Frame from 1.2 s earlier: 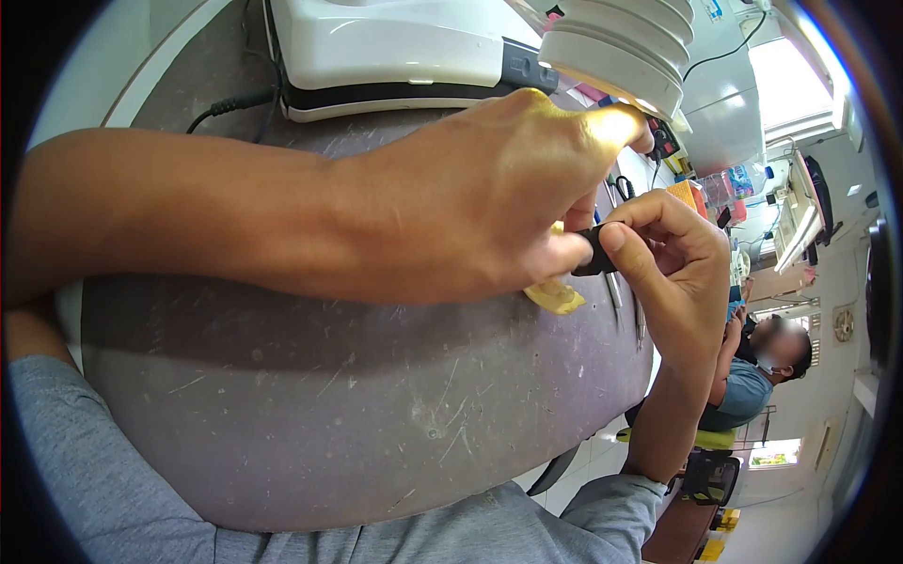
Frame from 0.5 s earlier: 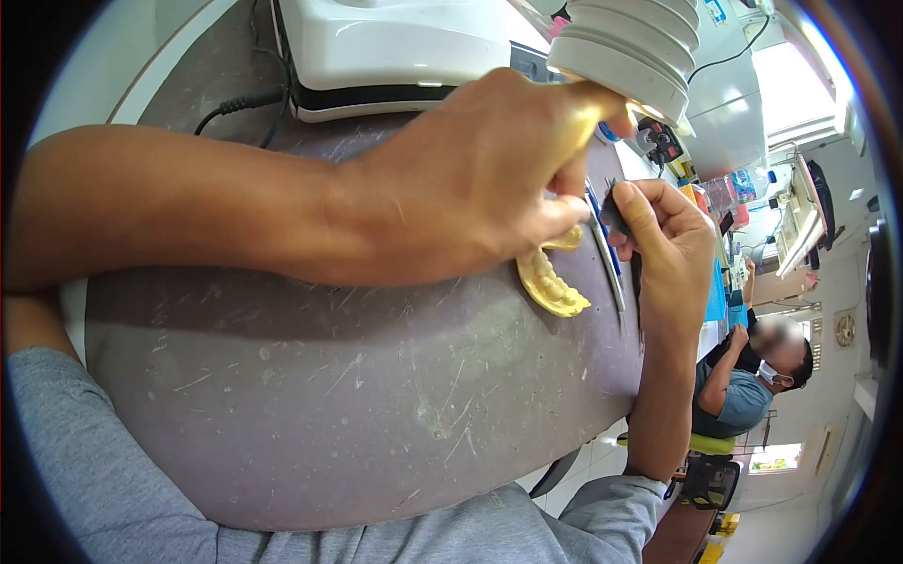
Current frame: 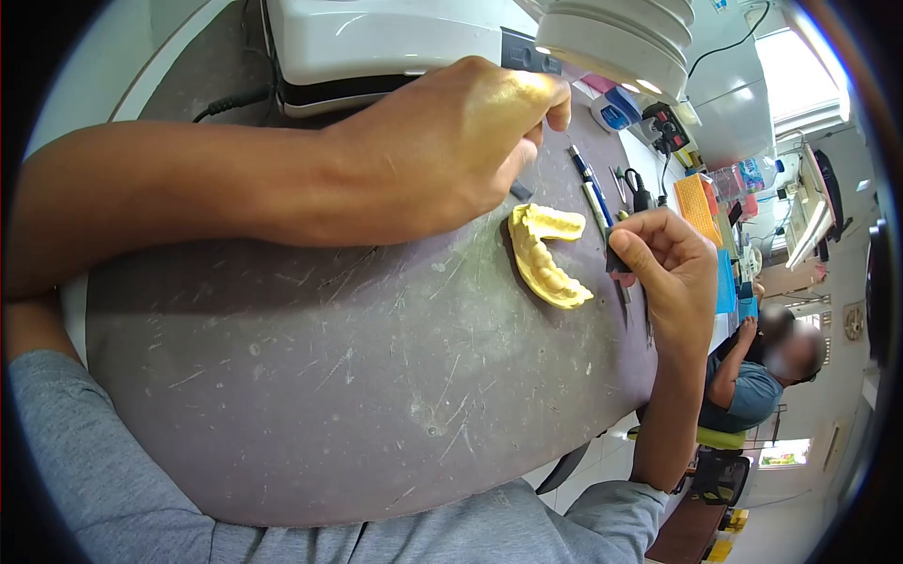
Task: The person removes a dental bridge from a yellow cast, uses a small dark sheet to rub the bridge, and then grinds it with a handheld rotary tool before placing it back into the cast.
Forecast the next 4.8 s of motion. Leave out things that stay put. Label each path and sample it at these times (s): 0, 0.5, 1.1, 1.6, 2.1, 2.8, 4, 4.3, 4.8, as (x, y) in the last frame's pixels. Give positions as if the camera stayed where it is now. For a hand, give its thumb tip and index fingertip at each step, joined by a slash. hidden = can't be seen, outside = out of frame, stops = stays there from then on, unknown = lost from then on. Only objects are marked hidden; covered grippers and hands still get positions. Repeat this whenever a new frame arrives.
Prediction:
yellow dental cast: (536, 257) (545, 272) (553, 288) (548, 277) (549, 275) (548, 279) (542, 297) (555, 290) (554, 291)
small dark sheet: (618, 254) (637, 267) (594, 278) (583, 280) (579, 279) (579, 280) (565, 304) (576, 283) (577, 284)
small white dental bridge: hidden hidden hidden (560, 280) (561, 278) (559, 282) (547, 302) (562, 283) (559, 285)
left hand: (519, 144)/(537, 124) (547, 283)/(553, 254) (541, 275)/(545, 259) (539, 283)/(542, 265) (536, 283)/(539, 264) (544, 273)/(546, 249) (528, 288)/(542, 267) (536, 287)/(542, 266) (539, 270)/(537, 253)
right hand: (619, 227)/(615, 227) (640, 268)/(639, 250) (612, 273)/(610, 267) (602, 274)/(600, 266) (596, 275)/(591, 268) (589, 298)/(603, 253) (575, 305)/(575, 287) (586, 284)/(588, 273) (588, 283)/(589, 274)

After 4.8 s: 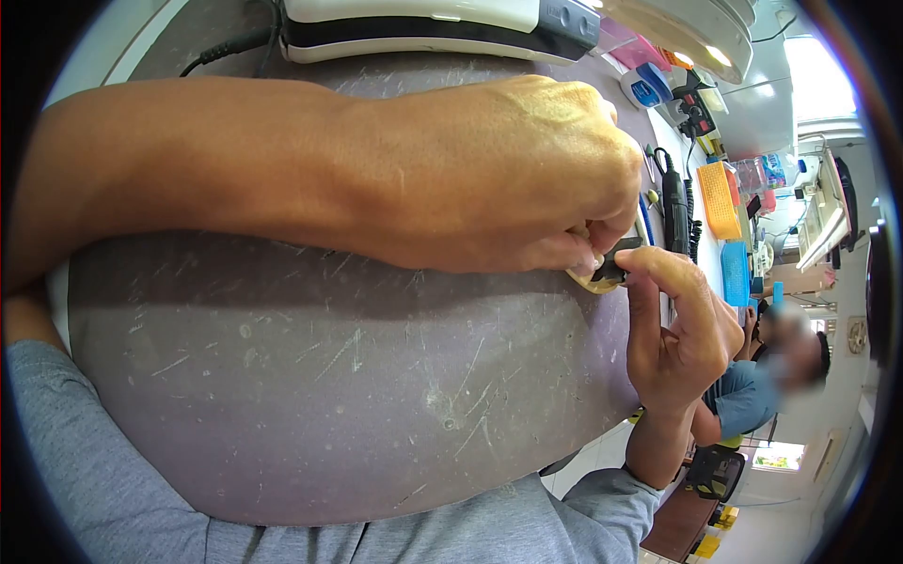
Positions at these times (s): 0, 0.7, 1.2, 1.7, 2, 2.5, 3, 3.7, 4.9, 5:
small dark sheet: (614, 262) (689, 253) (676, 267) (661, 251) (638, 250) (626, 241) (620, 248) (622, 233) stops
small white dental bridge: (597, 262) hidden hidden hidden hidden (604, 240) (600, 246) hidden hidden hidden
left hand: (577, 244)/(574, 225) (539, 243)/(603, 222) (606, 235)/(637, 215) (565, 248)/(571, 210) (573, 241)/(554, 215) (575, 234)/(561, 213) (572, 241)/(553, 219) (576, 241)/(551, 213) (591, 230)/(577, 198) (582, 231)/(572, 199)
right hand: (624, 263)/(629, 253) (686, 259)/(700, 252) (682, 261)/(691, 250) (666, 251)/(679, 238) (649, 250)/(658, 240) (638, 244)/(643, 233) (633, 253)/(639, 240) (642, 236)/(690, 173) (614, 261)/(624, 224) (615, 259)/(625, 222)

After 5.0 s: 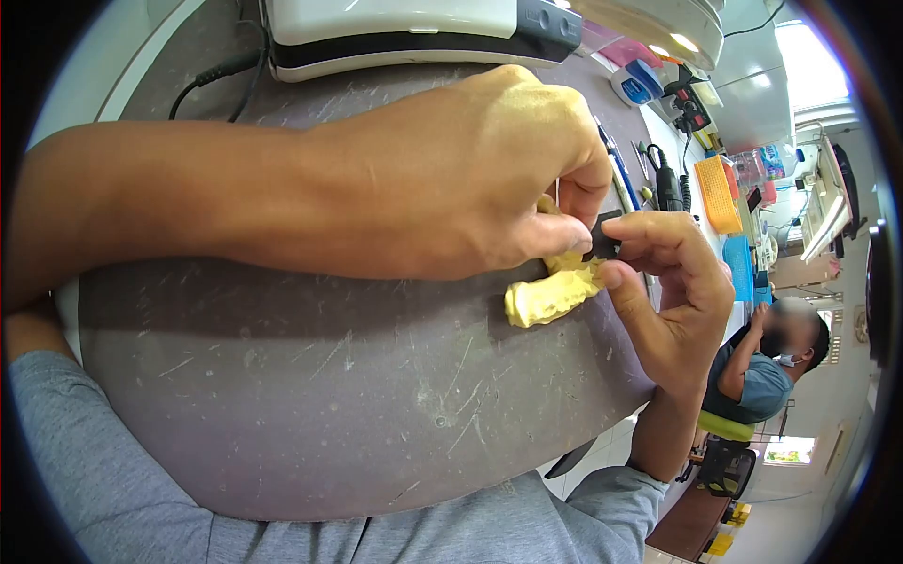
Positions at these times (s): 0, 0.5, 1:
left hand: (565, 234)/(554, 202) (557, 238)/(538, 198) (556, 243)/(543, 217)
right hand: (602, 261)/(611, 223) (608, 244)/(603, 227) (620, 241)/(613, 233)

